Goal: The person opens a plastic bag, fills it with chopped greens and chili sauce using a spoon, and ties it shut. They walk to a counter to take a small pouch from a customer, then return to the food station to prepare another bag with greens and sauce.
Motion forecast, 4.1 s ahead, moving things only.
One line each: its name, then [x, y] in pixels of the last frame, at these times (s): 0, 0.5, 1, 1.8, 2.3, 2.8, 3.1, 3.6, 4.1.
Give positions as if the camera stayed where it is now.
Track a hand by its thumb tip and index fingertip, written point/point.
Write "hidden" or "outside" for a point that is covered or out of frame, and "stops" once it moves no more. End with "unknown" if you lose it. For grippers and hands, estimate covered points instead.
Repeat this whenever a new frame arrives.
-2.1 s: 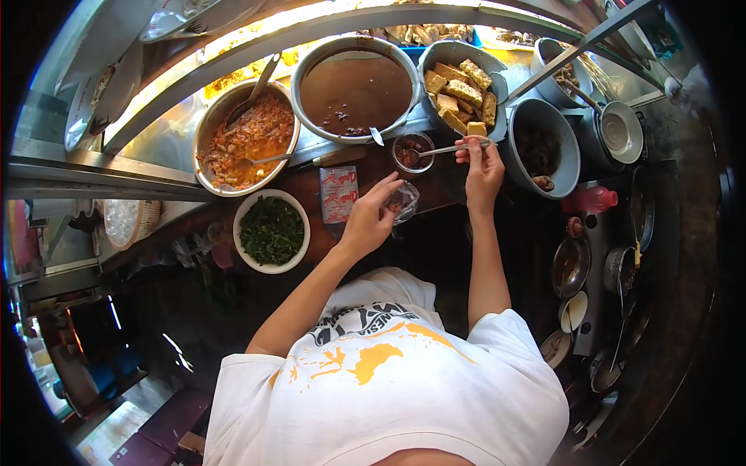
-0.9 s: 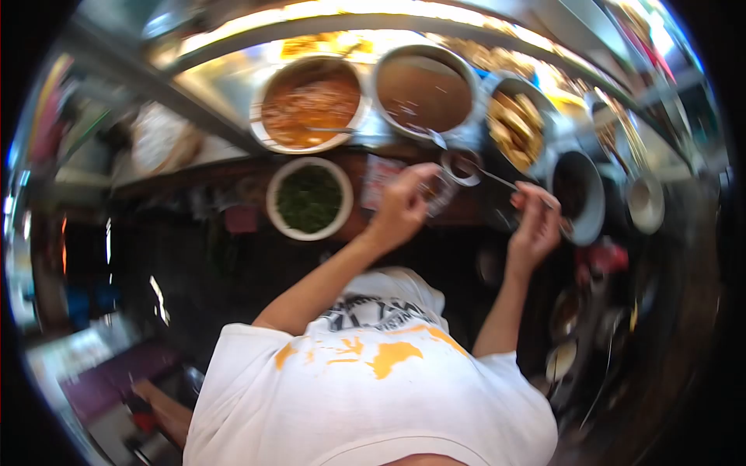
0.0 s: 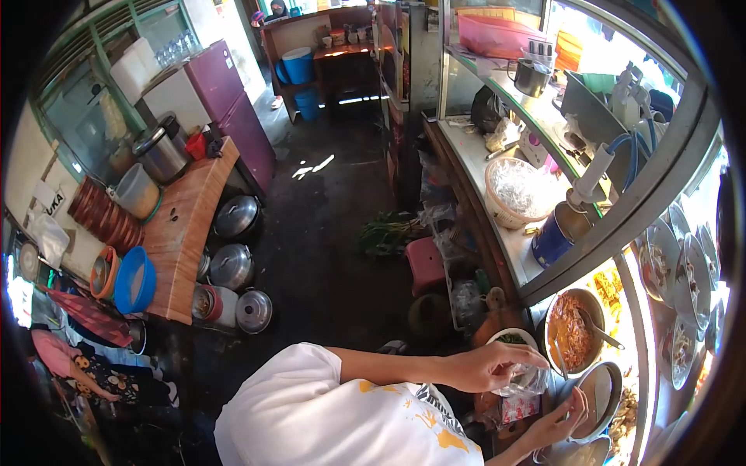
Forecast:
small clear plastic bag with sauce: [521, 379] [487, 313] [486, 230] [514, 146] hidden hidden hidden hidden hidden
left hand: [504, 377]/[547, 365] [471, 312]/[502, 298] [478, 220]/[500, 207] [520, 150]/[526, 149] [477, 189]/[483, 170] [329, 212]/[335, 200] [279, 175]/[283, 169] [243, 213]/[245, 212] [247, 142]/[249, 143]
right hand: [574, 399]/[577, 392] [533, 370]/[534, 364] [527, 367]/[529, 359] [519, 378]/[519, 372] [519, 337]/[516, 332] [385, 199]/[383, 195] [327, 114]/[326, 116] [284, 64]/[285, 70] [281, 50]/[288, 55]

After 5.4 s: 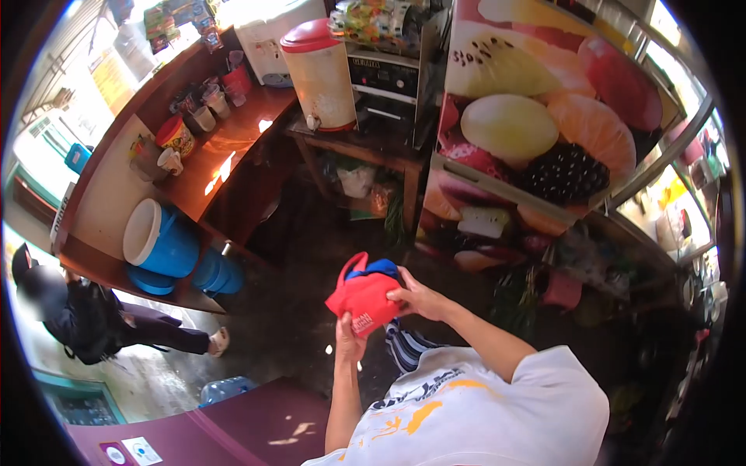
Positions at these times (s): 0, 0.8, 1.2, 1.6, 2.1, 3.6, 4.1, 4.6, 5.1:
red and blue fabric pouch: [366, 296] [279, 93] outside outside [318, 23] hidden hidden hidden hidden
left hand: [345, 311]/[355, 298] [269, 187]/[275, 181] [225, 154]/[231, 151] [230, 129]/[231, 125] [241, 112]/[241, 109] [255, 123]/[255, 119] stops
right hand: [388, 296]/[385, 273] [300, 123]/[309, 85] [257, 9]/outside outside [317, 22]/[335, 7] [342, 66]/[334, 63] [341, 67]/[335, 64] [341, 67]/[339, 65] [339, 58]/[340, 56]

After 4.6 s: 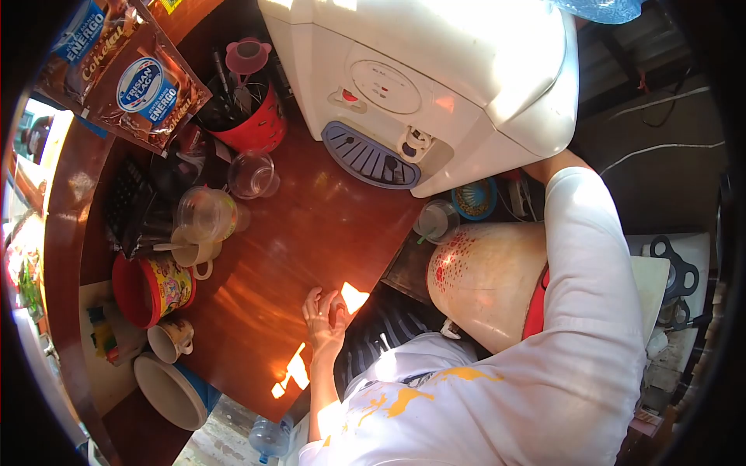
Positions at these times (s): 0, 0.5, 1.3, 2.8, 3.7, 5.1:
right hand: [483, 141]/[474, 125] [495, 138]/[492, 125] unknown

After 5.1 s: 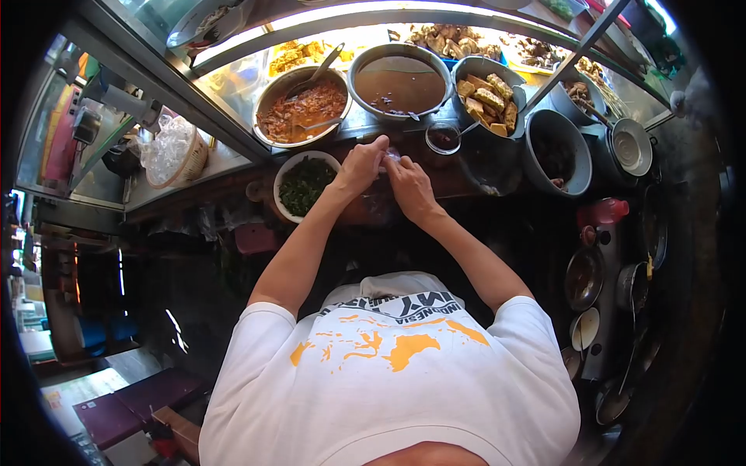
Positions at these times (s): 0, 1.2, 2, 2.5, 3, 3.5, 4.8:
empty clear plastic bag: [389, 161] [376, 172] [385, 178] [399, 191] [387, 201] [384, 185] [339, 217]
left hand: [385, 154]/[384, 150] [376, 161]/[377, 155] [379, 176]/[385, 167] [384, 171]/[385, 148] [375, 162]/[379, 165] [373, 152]/[371, 178] [321, 127]/[318, 175]
right hand: [392, 175]/[386, 166] [385, 166]/[389, 163] [401, 173]/[403, 171] [422, 154]/[420, 152] [408, 164]/[407, 157] [389, 162]/[402, 183] [346, 162]/[360, 158]

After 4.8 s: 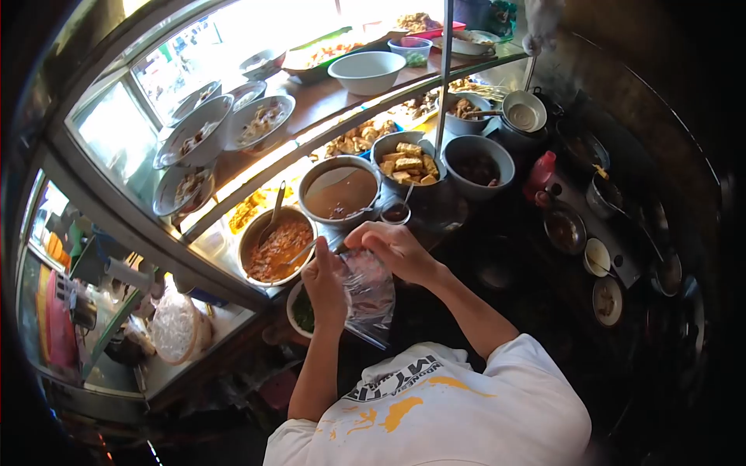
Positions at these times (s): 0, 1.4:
empty clear plastic bag: [366, 291] [345, 55]
left hand: [320, 238]/[334, 273] [331, 49]/[318, 54]
right hand: [353, 248]/[357, 244] [380, 38]/[372, 34]

